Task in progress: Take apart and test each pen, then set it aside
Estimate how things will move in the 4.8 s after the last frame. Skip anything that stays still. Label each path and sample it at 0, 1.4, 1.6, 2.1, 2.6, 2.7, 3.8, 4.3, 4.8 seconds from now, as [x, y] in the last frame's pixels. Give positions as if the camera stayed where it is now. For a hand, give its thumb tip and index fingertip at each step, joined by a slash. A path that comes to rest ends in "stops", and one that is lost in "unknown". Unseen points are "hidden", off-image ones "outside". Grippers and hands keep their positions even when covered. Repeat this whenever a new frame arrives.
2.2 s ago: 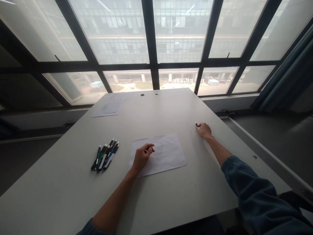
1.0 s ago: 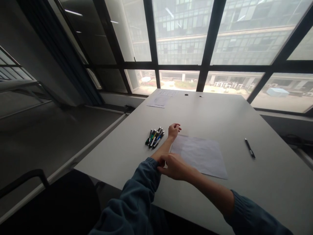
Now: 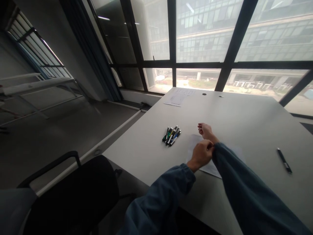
black pen barrel: hidden [231, 142] [240, 145] [232, 149] [234, 148] stops
left hand: [215, 150]/[215, 150] [234, 143]/[230, 140] [230, 143]/[225, 138] [221, 146]/[219, 143] stops
right hand: [199, 123]/[199, 125] [245, 150]/[238, 150] [252, 152]/[248, 150] [245, 154]/[241, 152] [254, 154]/[250, 152] stops

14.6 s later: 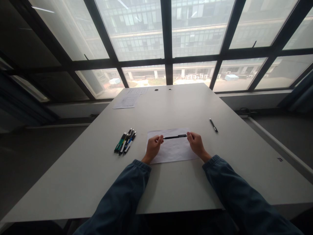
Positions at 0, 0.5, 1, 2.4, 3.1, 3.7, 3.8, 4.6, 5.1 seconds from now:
left hand: [163, 136]/[162, 144] [163, 135]/[163, 143] [164, 136]/[163, 133] [165, 138]/[165, 136] [166, 139]/[165, 136] [166, 138]/[166, 139] [168, 140]/[166, 134] [167, 139]/[167, 135] [166, 138]/[167, 139]
right hand: [188, 133]/[190, 141] [186, 133]/[186, 140] [184, 135]/[184, 137] stops

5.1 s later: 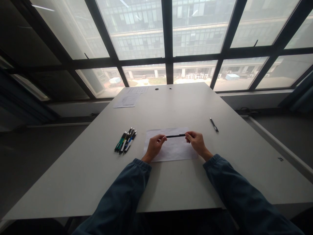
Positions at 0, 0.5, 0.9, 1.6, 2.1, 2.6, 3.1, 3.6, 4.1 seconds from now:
black pen barrel: [177, 136] [177, 135] [177, 135] [185, 132] [189, 131] [186, 133] [188, 130] [181, 133] [181, 134]
thin ink refill: hidden hidden hidden [169, 134] [170, 133] [171, 137] [167, 134] [171, 139] [174, 140]
left hand: [166, 137]/[167, 138] [167, 139]/[168, 136] [167, 139]/[167, 138] [164, 136]/[163, 136] [162, 136]/[162, 135] [166, 139]/[167, 138] [165, 139]/[166, 138] [169, 143]/[171, 142] [171, 143]/[173, 143]
right hand: [185, 134]/[185, 135] [186, 133]/[185, 135] [186, 133]/[186, 135] [194, 129]/[193, 131] [197, 129]/[196, 130] [194, 129]/[193, 131] [197, 128]/[196, 129] [189, 134]/[188, 133] [184, 136]/[181, 133]

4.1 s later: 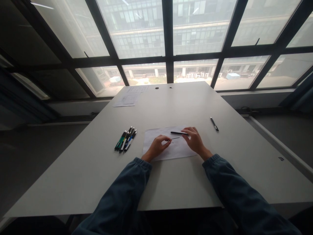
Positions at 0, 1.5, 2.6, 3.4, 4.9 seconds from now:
small silver pen tip: hidden hidden hidden [178, 144] [169, 148]
left hand: [170, 142]/[172, 142] [170, 143]/[170, 139] [173, 145]/[175, 141] [180, 145]/[181, 143] [172, 139]/[172, 135]
right hand: [183, 135]/[180, 132] [183, 137]/[181, 138] [188, 134]/[187, 135] [186, 135]/[185, 137] [182, 138]/[182, 139]

